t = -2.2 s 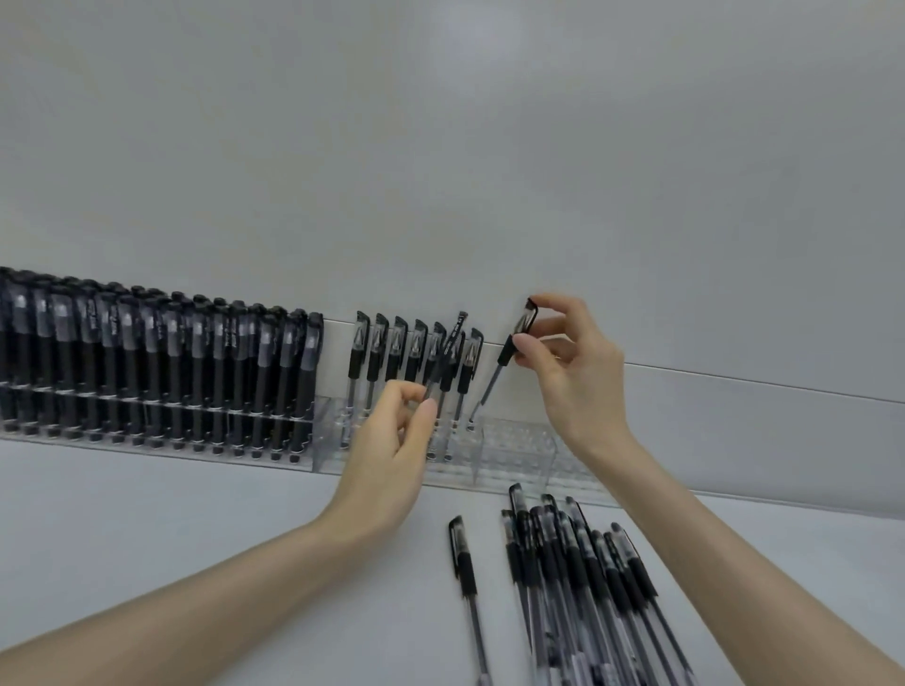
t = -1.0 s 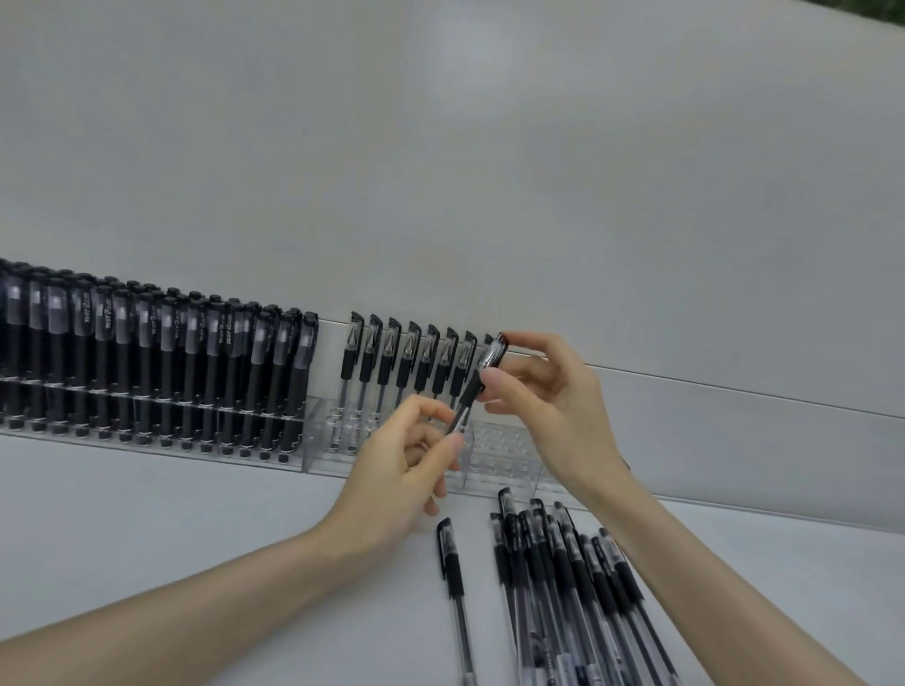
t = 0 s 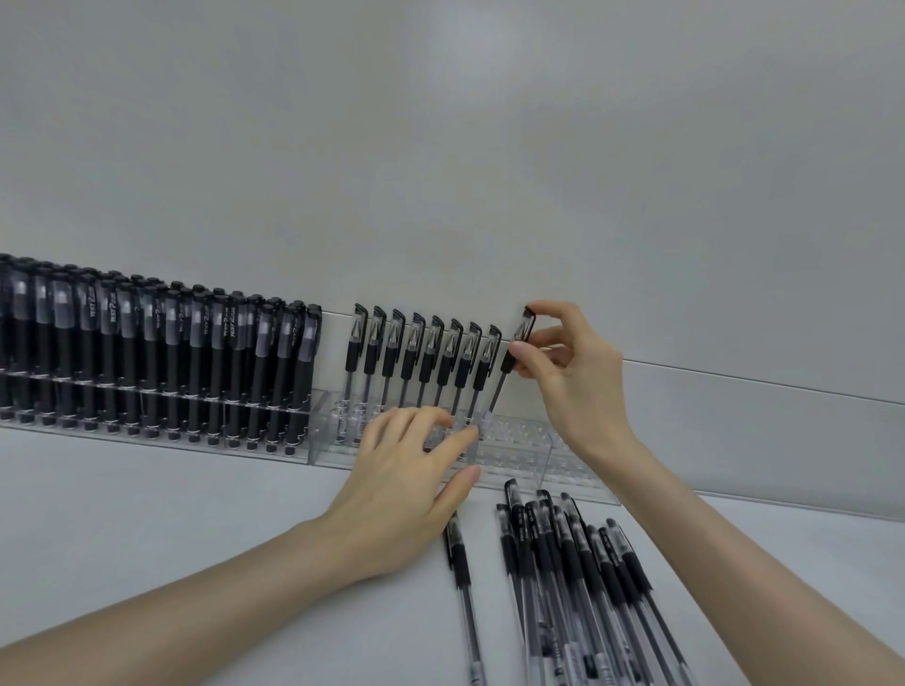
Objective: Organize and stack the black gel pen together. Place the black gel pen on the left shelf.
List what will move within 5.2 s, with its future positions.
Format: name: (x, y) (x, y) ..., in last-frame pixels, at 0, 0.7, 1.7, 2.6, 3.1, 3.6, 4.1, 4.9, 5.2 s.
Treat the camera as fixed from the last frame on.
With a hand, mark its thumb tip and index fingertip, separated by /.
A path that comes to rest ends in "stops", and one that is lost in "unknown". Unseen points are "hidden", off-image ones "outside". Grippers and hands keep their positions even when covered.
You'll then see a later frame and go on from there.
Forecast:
black gel pen: (505, 371) (495, 391) stops
black gel pen: hidden hidden hidden (568, 514) (554, 398) (548, 352) (524, 366) hidden hidden
black gel pen: hidden hidden hidden (529, 554) (474, 427) (456, 411) (456, 409) (506, 431) (511, 426)
black gel pen: hidden hidden hidden (522, 558) (458, 433) (446, 416) (446, 414) (485, 444) (484, 452)
bunch of black gel pens: (575, 591) (575, 591) (565, 612) (587, 604) stops
left hand: (474, 459)/(473, 433) (472, 463)/(464, 442) (564, 580)/(479, 515) (563, 509)/(584, 484) (491, 393)/(500, 395) (468, 400)/(479, 413) (469, 396)/(475, 406) (516, 428)/(533, 428) (520, 435)/(528, 435)
right hand: (514, 339)/(524, 309) (510, 367)/(505, 326) (592, 552)/(562, 506) (561, 457)/(558, 423) (565, 369)/(581, 308) (558, 328)/(583, 280) (534, 337)/(543, 303) (526, 385)/(538, 359) (530, 383)/(537, 345)

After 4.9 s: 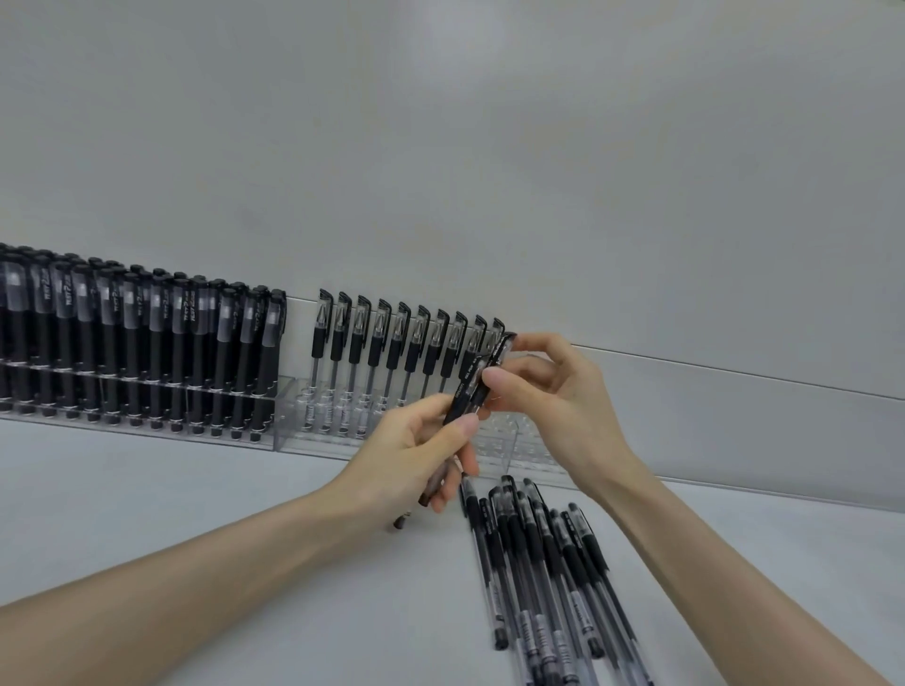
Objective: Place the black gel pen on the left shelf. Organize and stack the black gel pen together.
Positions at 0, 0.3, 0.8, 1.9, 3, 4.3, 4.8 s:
black gel pen: (467, 416) (471, 410) (518, 344) hidden (497, 384) stops
black gel pen: (445, 429) (443, 436) (423, 398) (470, 425) (513, 388) stops
black gel pen: hidden hidden hidden hidden hidden (484, 609) (517, 597)
left hand: (475, 412)/(494, 412) (479, 420)/(488, 420) (436, 385)/(445, 409) (479, 429)/(490, 432) (468, 458)/(482, 400) (528, 546)/(505, 562) (568, 515)/(575, 506)
right hand: (487, 370)/(499, 345) (489, 368)/(499, 331) (532, 319)/(548, 277) (491, 380)/(494, 338) (529, 357)/(527, 323) (561, 539)/(531, 494) (592, 486)/(576, 441)

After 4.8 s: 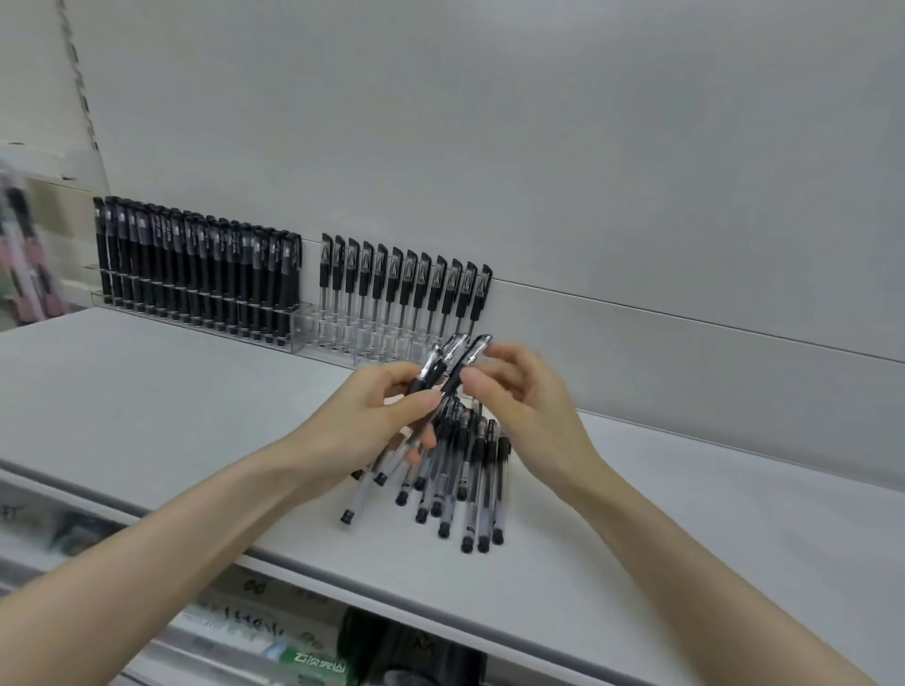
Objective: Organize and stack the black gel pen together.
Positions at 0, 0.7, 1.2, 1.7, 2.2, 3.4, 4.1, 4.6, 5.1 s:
black gel pen: (436, 407) (499, 306) (497, 283) (498, 311) (496, 312) hidden (488, 325) stops
black gel pen: (420, 400) (426, 323) (418, 323) (426, 323) (426, 323) (470, 336) (508, 304) (501, 328) (501, 328)
black gel pen: (392, 436) (400, 326) (398, 324) (405, 326) (407, 326) (416, 352) (424, 338) (430, 339) (506, 306)
left hand: (440, 389)/(455, 389) (434, 290)/(440, 313) (419, 303)/(434, 306) (426, 306)/(439, 319) (428, 308)/(442, 316) (449, 332)/(459, 339) (434, 321)/(447, 330) (435, 329)/(453, 336) (451, 346)/(464, 343)
right hand: (463, 371)/(473, 346) (509, 265)/(521, 239) (497, 246)/(504, 208) (501, 283)/(505, 246) (506, 288)/(504, 256) (481, 300)/(498, 261) (516, 282)/(519, 246) (499, 292)/(505, 269) (529, 272)/(533, 243)

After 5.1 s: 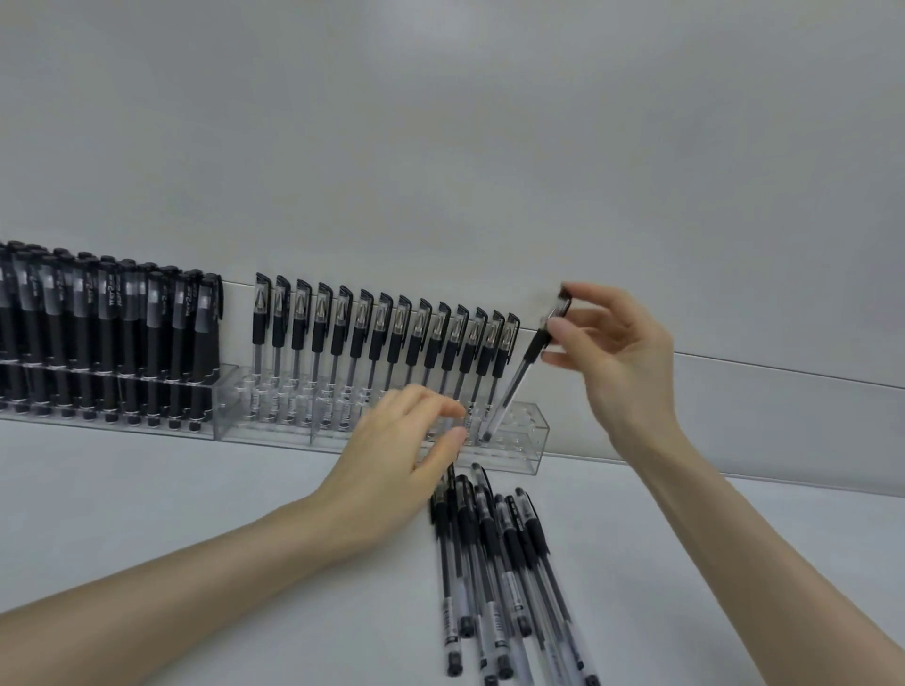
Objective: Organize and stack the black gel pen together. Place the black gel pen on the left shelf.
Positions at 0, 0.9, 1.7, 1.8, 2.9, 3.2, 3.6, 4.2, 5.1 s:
black gel pen: (526, 362) (520, 366) (514, 380) stops
black gel pen: hidden hidden hidden hidden hidden hidden (428, 555) (541, 426) (575, 336)
black gel pen: hidden hidden hidden hidden hidden hidden (428, 572) (511, 441) (473, 383)
left hand: (466, 420)/(471, 408) (461, 451)/(474, 401) (457, 448)/(474, 400) (462, 448)/(474, 402) (460, 532)/(438, 551) (494, 534)/(448, 550) (458, 539)/(452, 567) (541, 424)/(541, 439) (484, 372)/(498, 393)
right hand: (550, 321)/(557, 287) (542, 335)/(544, 305) (531, 349)/(527, 317) (529, 349)/(534, 317) (503, 513)/(489, 485) (504, 513)/(491, 482) (509, 513)/(496, 485) (561, 375)/(564, 341) (585, 305)/(611, 267)

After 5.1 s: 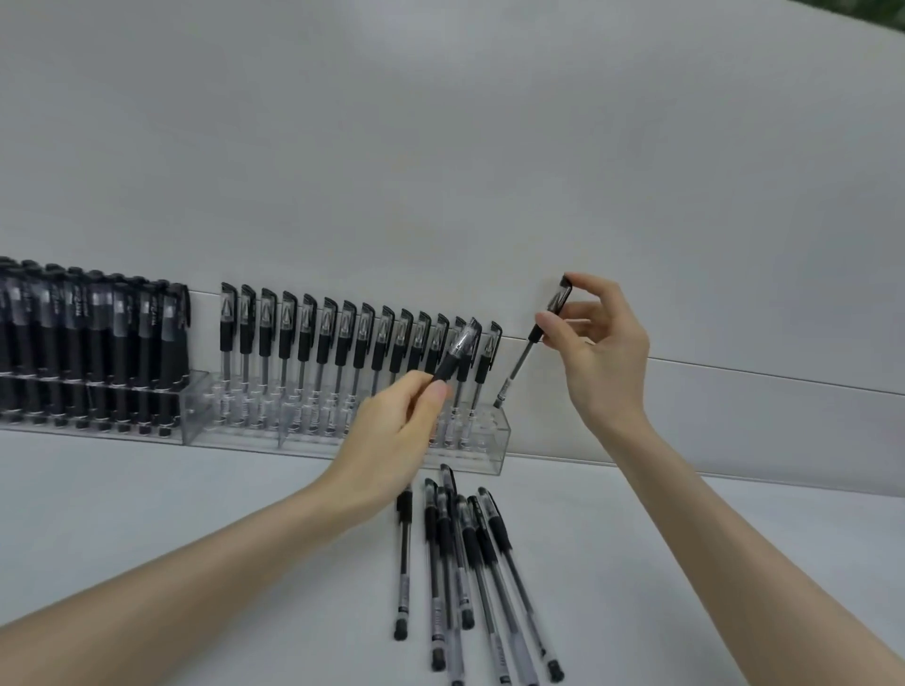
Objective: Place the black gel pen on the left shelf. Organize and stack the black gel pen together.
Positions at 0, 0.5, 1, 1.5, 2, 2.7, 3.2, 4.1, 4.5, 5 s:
black gel pen: (530, 342) (503, 373) (495, 386) stops
black gel pen: (430, 389) (424, 402) (425, 400) (349, 351) (220, 305) (225, 342) (224, 357) stops
bunch of black gel pens: (464, 570) (464, 570) (464, 570) (464, 570) hidden hidden hidden (465, 574) (469, 575) (475, 590)
left hand: (440, 378)/(456, 398) (432, 398)/(432, 430) (433, 395)/(432, 424) (333, 366)/(350, 388) (138, 424)/(176, 400) (147, 436)/(181, 402) (136, 425)/(147, 432) (475, 574)/(414, 519) (455, 581)/(420, 600) (432, 609)/(416, 633)
right hand: (540, 312)/(562, 276) (508, 345)/(525, 313) (506, 357)/(507, 327) (359, 304)/(375, 269) (217, 267)/(221, 221) (220, 313)/(213, 276) (223, 317)/(233, 301) (477, 552)/(466, 524) (482, 549)/(471, 523) (488, 547)/(475, 525)

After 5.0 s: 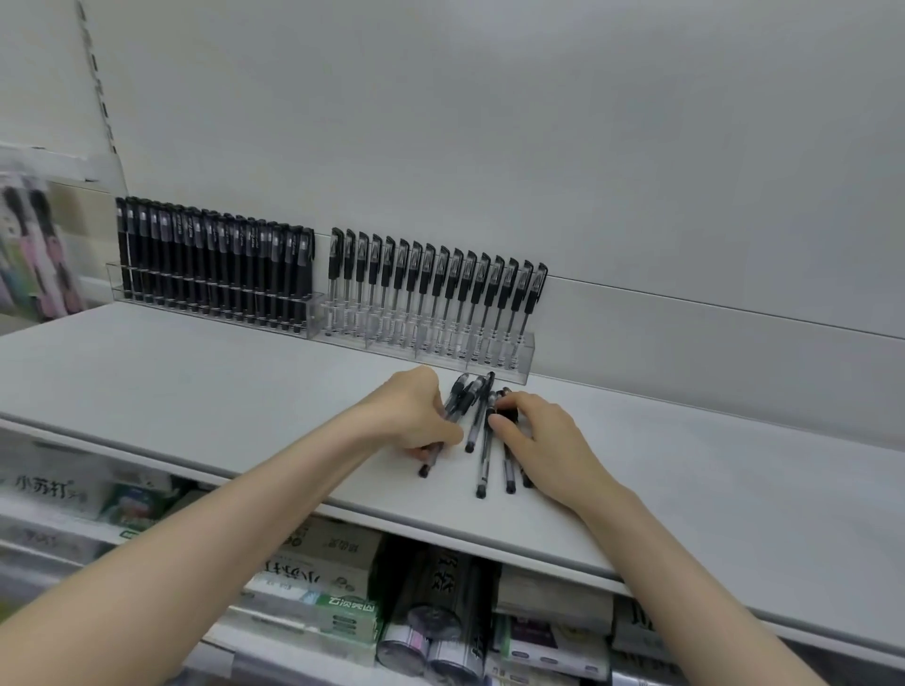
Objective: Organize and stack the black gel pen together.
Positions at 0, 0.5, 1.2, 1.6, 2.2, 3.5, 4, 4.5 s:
black gel pen: hidden (440, 383) (361, 253) (348, 250) (348, 273) (346, 282) stops
black gel pen: hidden (416, 377) (278, 252) (262, 249) (263, 254) (309, 232) (318, 259) (320, 269)
left hand: (449, 434)/(433, 435) (425, 374)/(428, 394) (293, 278)/(309, 276) (284, 269)/(287, 278) (283, 279)/(285, 283) (310, 327)/(326, 311) stops
right hand: (494, 408)/(491, 400) (489, 384)/(489, 371) (361, 222)/(378, 191) (342, 224)/(354, 195) (347, 249)/(346, 224) (351, 220)/(352, 189) (356, 244)/(354, 221) (356, 256)/(354, 232)

